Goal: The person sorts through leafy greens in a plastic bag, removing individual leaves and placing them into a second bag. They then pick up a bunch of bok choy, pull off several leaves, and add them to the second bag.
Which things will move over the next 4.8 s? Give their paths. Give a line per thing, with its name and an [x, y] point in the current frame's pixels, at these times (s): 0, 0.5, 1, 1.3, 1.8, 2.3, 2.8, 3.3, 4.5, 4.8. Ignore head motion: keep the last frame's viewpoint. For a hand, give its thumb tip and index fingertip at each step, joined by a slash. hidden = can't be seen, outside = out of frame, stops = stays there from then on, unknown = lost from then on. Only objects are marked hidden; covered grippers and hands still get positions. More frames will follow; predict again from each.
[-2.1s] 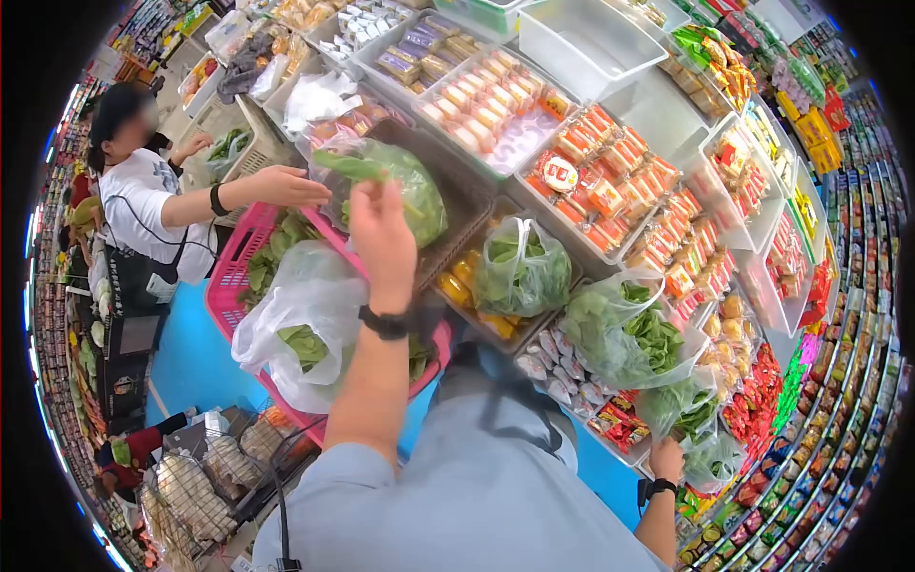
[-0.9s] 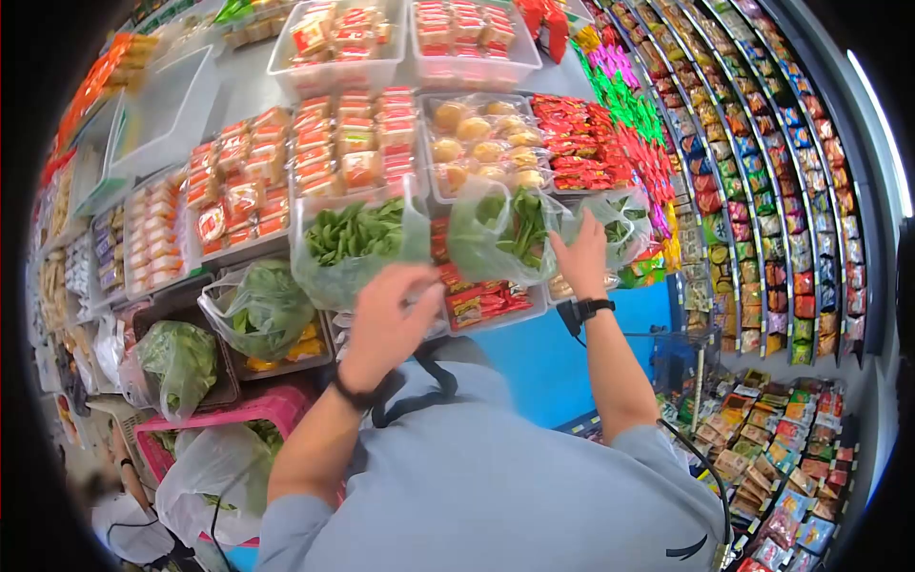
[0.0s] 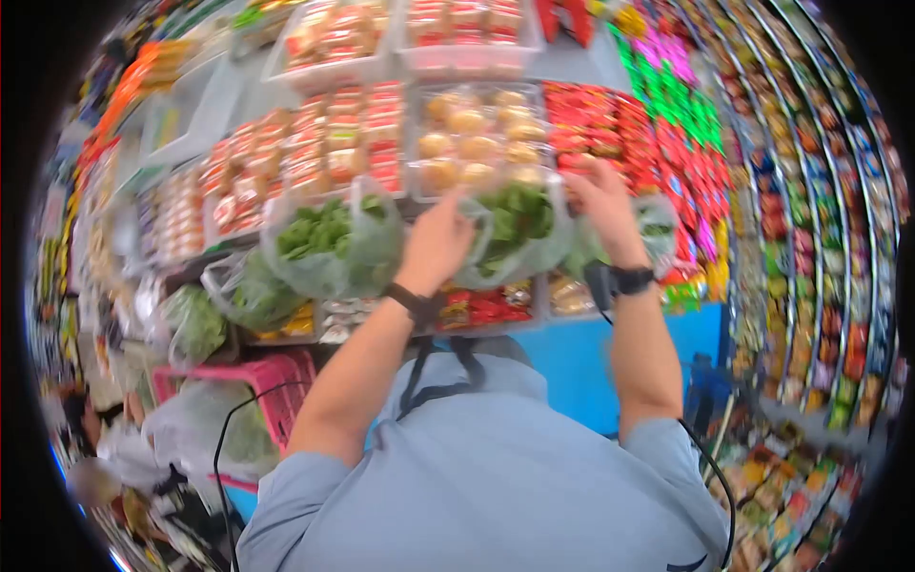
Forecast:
clear plastic bag of bok choy: [250, 290] [250, 290] [254, 290] [259, 301] [251, 302] [264, 301] [264, 306] [243, 311] [262, 300] [258, 299]
small clear bag of dark leafy greens: [515, 229] [493, 233] stops
left hand: [468, 226]/[461, 193] [298, 318]/[286, 310] [217, 308]/[223, 297] [209, 355]/[216, 341] [201, 362]/[213, 348] [194, 360]/[213, 347] [194, 367]/[208, 352] [196, 367]/[216, 359] [218, 358]/[222, 362] [219, 348]/[212, 347]
right hand: [567, 176]/[569, 165] [400, 313]/[397, 301] [228, 312]/[220, 292] [234, 289]/[238, 280] [232, 273]/[233, 258] [249, 294]/[248, 291] [261, 279]/[253, 269] [219, 308]/[214, 303] [265, 316]/[257, 320] [263, 321]/[258, 320]

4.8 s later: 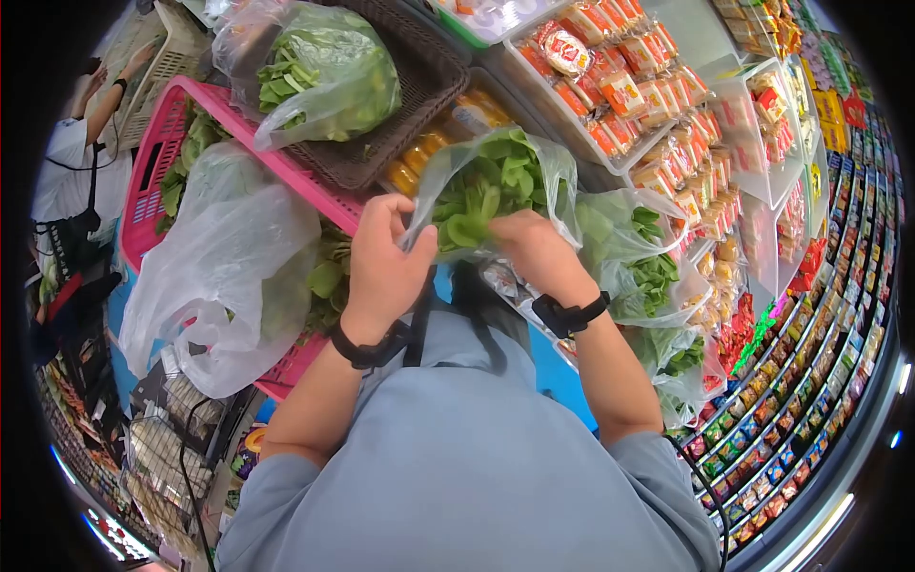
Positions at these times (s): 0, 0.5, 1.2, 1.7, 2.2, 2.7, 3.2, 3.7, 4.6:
clear plastic bag of bok choy: [493, 186] [496, 157] stops
small bok choy head: [469, 226] [490, 199] [481, 206] [474, 229] [463, 234] [415, 236] [365, 274] [338, 273] [460, 185]
bok choy leaf with pale stalk: hidden [497, 193] [531, 224] [512, 277] [497, 245] [549, 199] [258, 6] hidden hidden
left hand: [426, 226]/[412, 211] [457, 213]/[449, 196] [476, 204]/[473, 150] [476, 208]/[474, 201] [463, 237]/[468, 188] [406, 254]/[414, 221] [344, 248]/[353, 214] [282, 230]/[316, 207] [415, 216]/[408, 154]
right hand: [506, 244]/[494, 230] [515, 205]/[513, 194] [542, 259]/[531, 226] [551, 275]/[543, 258] [501, 265]/[517, 264] [542, 230]/[558, 237] [217, 31]/[250, 16] [327, 241]/[335, 187] [482, 195]/[475, 167]

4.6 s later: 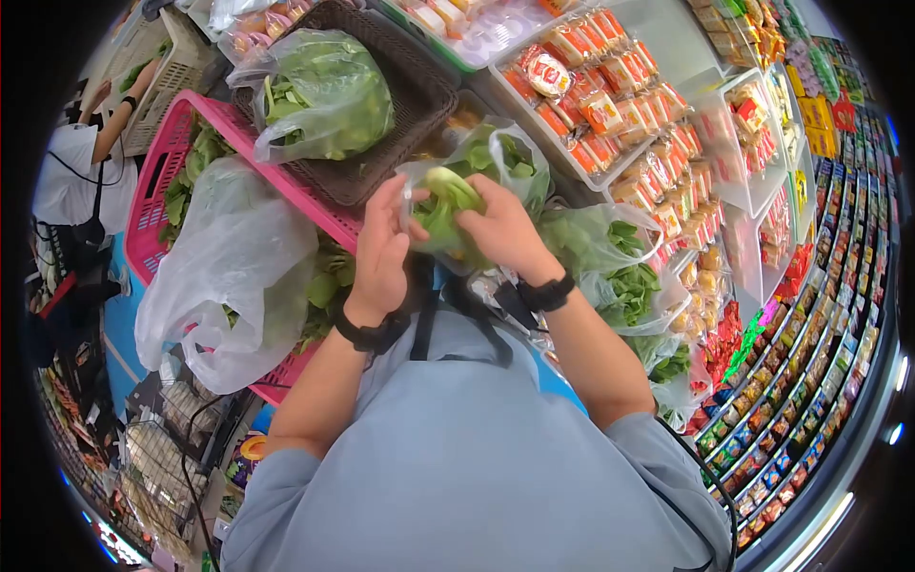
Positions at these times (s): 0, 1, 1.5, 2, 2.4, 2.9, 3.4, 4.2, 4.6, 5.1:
clear plastic bag of bok choy: [483, 183] [483, 183] [484, 187] [473, 207] [481, 202] [479, 208] [477, 207] [479, 212] [479, 209] [487, 212]
left hand: [405, 232]/[399, 175] [409, 251]/[410, 193] [418, 263]/[420, 206] [398, 273]/[400, 215] [403, 278]/[404, 217] [411, 299]/[410, 232] [404, 294]/[406, 227] [374, 263]/[384, 207] [384, 263]/[394, 204] [382, 251]/[396, 198]
right hand: [466, 212]/[460, 186] [432, 237]/[460, 201] [430, 239]/[463, 197] [496, 212]/[506, 193] [489, 248]/[481, 232] [473, 261]/[474, 258] [464, 264]/[470, 262] [450, 222]/[465, 207] [441, 219]/[471, 192] [457, 217]/[483, 195]

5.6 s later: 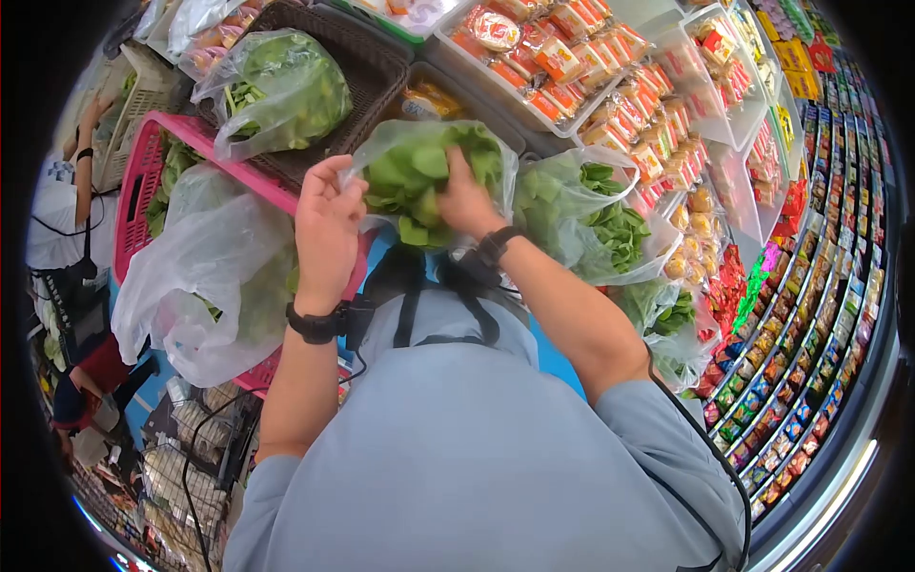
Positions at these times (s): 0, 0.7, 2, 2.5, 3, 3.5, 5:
clear plastic bag of bok choy: [429, 179] [428, 195] [430, 198] [430, 196] [436, 194] [423, 196] [385, 196]
leafy bok choy bunch: hidden hidden hidden hidden hidden [442, 217] [451, 166]
left hand: [352, 183]/[347, 156] [341, 203]/[346, 176] [328, 246]/[351, 200] [317, 230]/[344, 188] [314, 204]/[349, 169] [314, 198]/[342, 172] [428, 196]/[429, 178]
right hand: [423, 195]/[437, 148] [452, 204]/[445, 197] [476, 232]/[477, 219] [470, 228]/[472, 222] [415, 169]/[416, 156] [468, 227]/[465, 212] [455, 233]/[465, 211]

